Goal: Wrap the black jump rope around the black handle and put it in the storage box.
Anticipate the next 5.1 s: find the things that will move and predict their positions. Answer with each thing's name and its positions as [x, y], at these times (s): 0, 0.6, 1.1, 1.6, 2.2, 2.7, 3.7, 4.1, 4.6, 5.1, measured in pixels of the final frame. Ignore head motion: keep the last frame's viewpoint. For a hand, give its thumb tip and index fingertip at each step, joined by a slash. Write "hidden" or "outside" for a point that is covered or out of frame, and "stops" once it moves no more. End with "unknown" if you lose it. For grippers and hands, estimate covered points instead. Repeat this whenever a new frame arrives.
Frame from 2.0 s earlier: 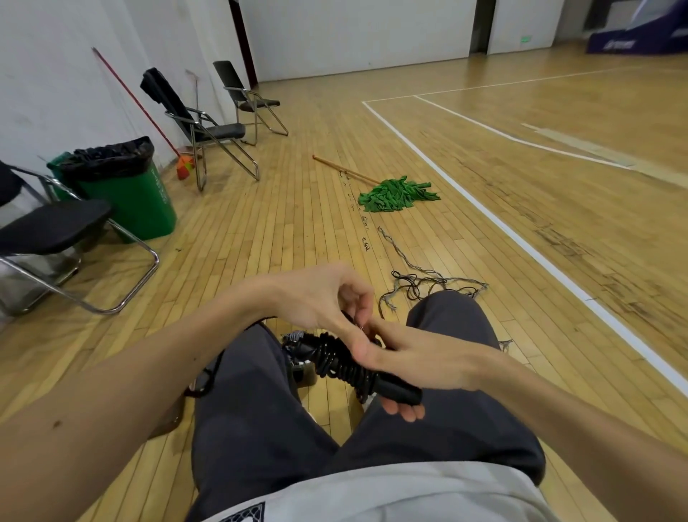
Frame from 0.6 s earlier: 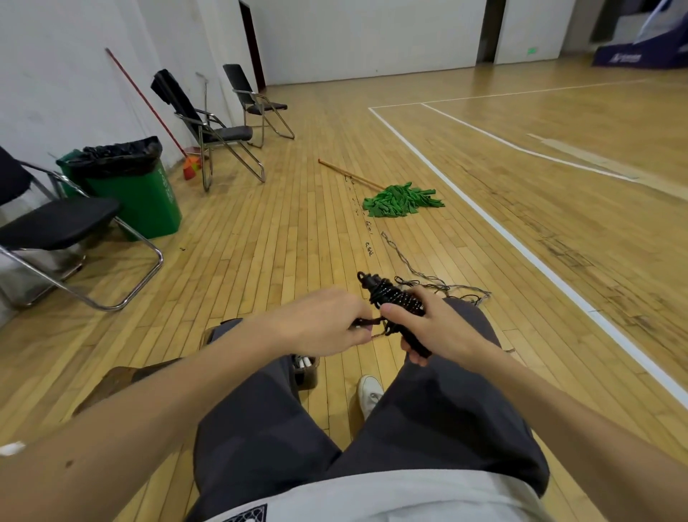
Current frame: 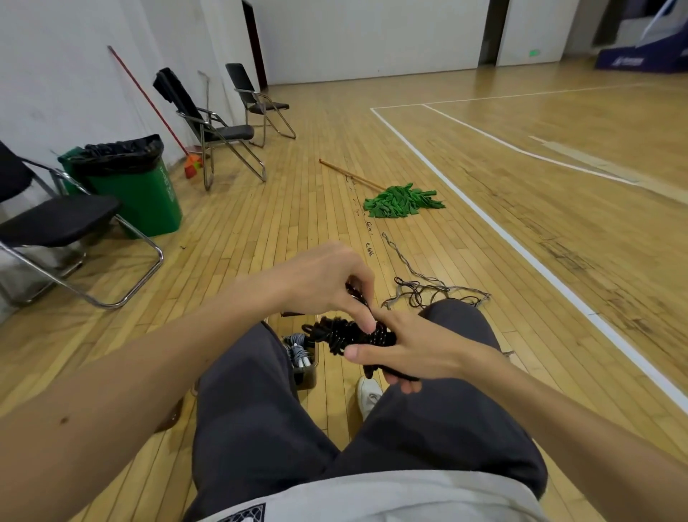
black jump rope with black handles: [355, 338] [361, 289] [286, 260] [210, 300] [224, 353] [229, 323] hidden hidden hidden hidden
black jump rope with black handles: hidden hidden hidden hidden hidden [362, 312] [431, 382] [422, 357] [401, 151] hidden
left hand: [383, 325]/[370, 310] [345, 274]/[362, 275] [301, 259]/[299, 267] [215, 307]/[211, 309] [224, 358]/[221, 366] [291, 295]/[291, 299] [429, 380]/[430, 380] [429, 356]/[426, 357] [415, 182]/[416, 175] outside
right hand: [343, 350]/[349, 332] [367, 267]/[354, 295] [291, 246]/[298, 266] [219, 299]/[233, 306] [222, 344]/[218, 363] [299, 279]/[303, 296] [422, 386]/[427, 391] [413, 362]/[413, 365] [394, 185]/[392, 185] outside

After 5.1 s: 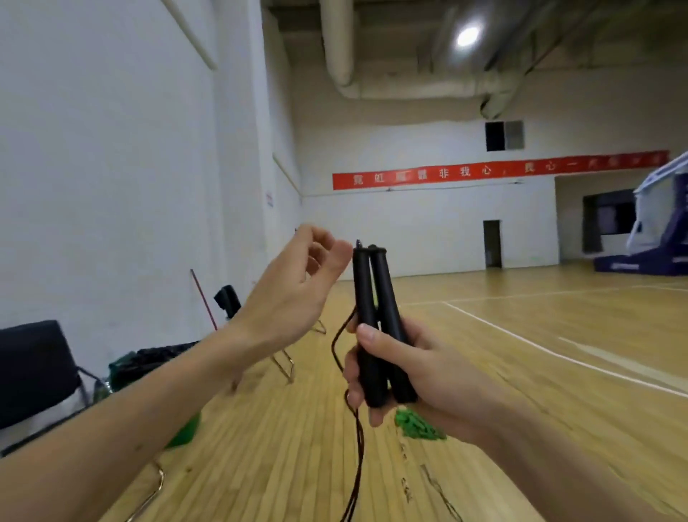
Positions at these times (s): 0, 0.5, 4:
black jump rope with black handles: [377, 323] hidden outside
left hand: [348, 241]/[348, 249] [482, 222]/[434, 281] outside
right hand: [353, 332]/[342, 335] [446, 421]/[392, 387] outside

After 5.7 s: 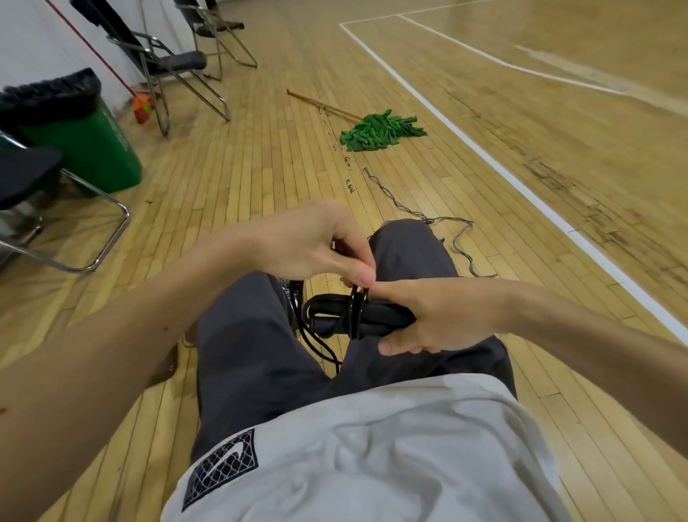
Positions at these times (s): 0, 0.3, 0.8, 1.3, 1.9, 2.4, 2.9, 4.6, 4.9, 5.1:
black jump rope with black handles: [357, 316] [352, 307] [349, 302] [350, 282] [369, 246] [366, 252] [373, 266] [348, 269] [353, 264] [353, 262]
left hand: [378, 277]/[376, 281] [372, 259]/[375, 274] [365, 251]/[368, 272] [355, 275]/[355, 277] [354, 259]/[361, 299] [352, 284]/[346, 290] [336, 280]/[337, 268] unknown
right hand: [374, 344]/[349, 308] [370, 354]/[351, 326] [364, 345]/[377, 340] [364, 326]/[387, 329] [366, 276]/[374, 286] [360, 277]/[375, 285] [361, 290]/[373, 294] [367, 308]/[340, 318] [354, 309]/[346, 311] [355, 294]/[350, 305]

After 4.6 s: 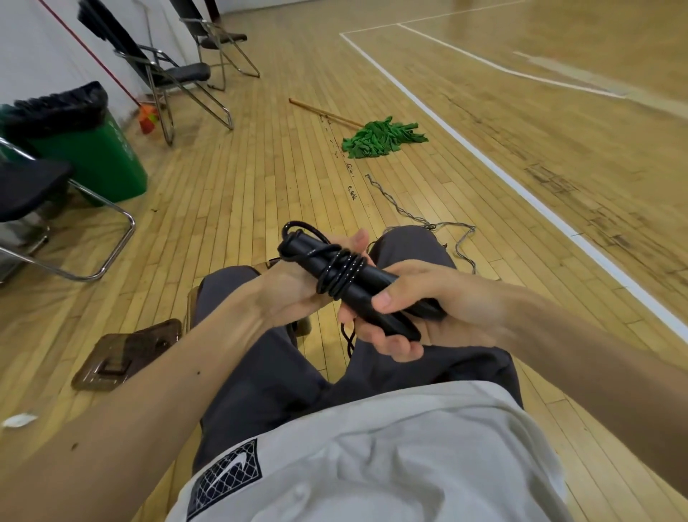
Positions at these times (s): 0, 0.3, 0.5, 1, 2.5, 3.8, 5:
black jump rope with black handles: [349, 278] [355, 272] [355, 270] [385, 240] [369, 358] [369, 249] [364, 320]
right hand: [368, 317]/[342, 326] [356, 317]/[347, 319] [356, 302]/[351, 312] [383, 267]/[393, 255] [393, 394]/[413, 387] [375, 295]/[381, 282] [384, 357]/[412, 348]

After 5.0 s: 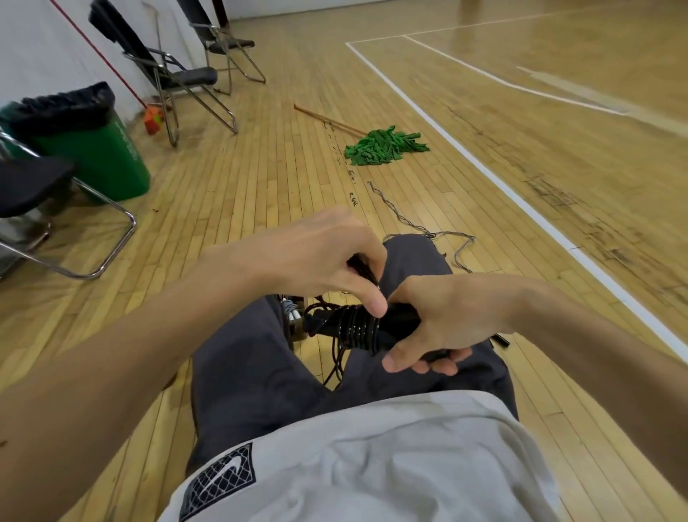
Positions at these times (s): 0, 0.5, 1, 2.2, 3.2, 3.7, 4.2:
black jump rope with black handles: [362, 327] [350, 329] [346, 250] [381, 293] [354, 337] [356, 323] [346, 245]
left hand: [395, 308]/[370, 290] [391, 283]/[383, 290] [350, 263]/[370, 266] [382, 301]/[371, 288] [390, 316]/[379, 309] [414, 303]/[382, 297] [350, 251]/[365, 255]
right hand: [381, 365]/[410, 356] [378, 384]/[404, 372] [351, 302]/[368, 260] [369, 326]/[388, 290] [371, 376]/[395, 365] [388, 384]/[410, 361] [356, 294]/[343, 287]

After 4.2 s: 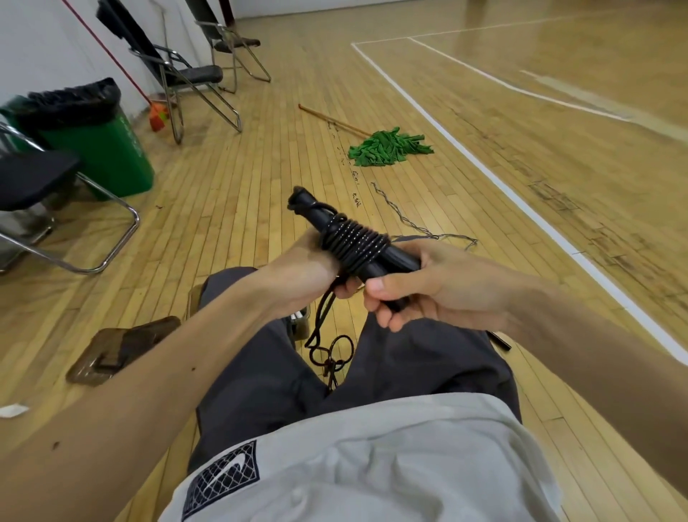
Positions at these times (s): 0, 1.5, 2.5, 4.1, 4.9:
black jump rope with black handles: [355, 244] [356, 330] [385, 235] [386, 276] [413, 282]
left hand: [357, 251]/[373, 256] [400, 313]/[367, 284] [375, 262]/[367, 283] [368, 266]/[368, 258] [360, 291]/[378, 290]
right hand: [365, 294]/[351, 287] [381, 364]/[388, 346] [394, 277]/[376, 266] [379, 301]/[389, 270] [439, 306]/[376, 312]

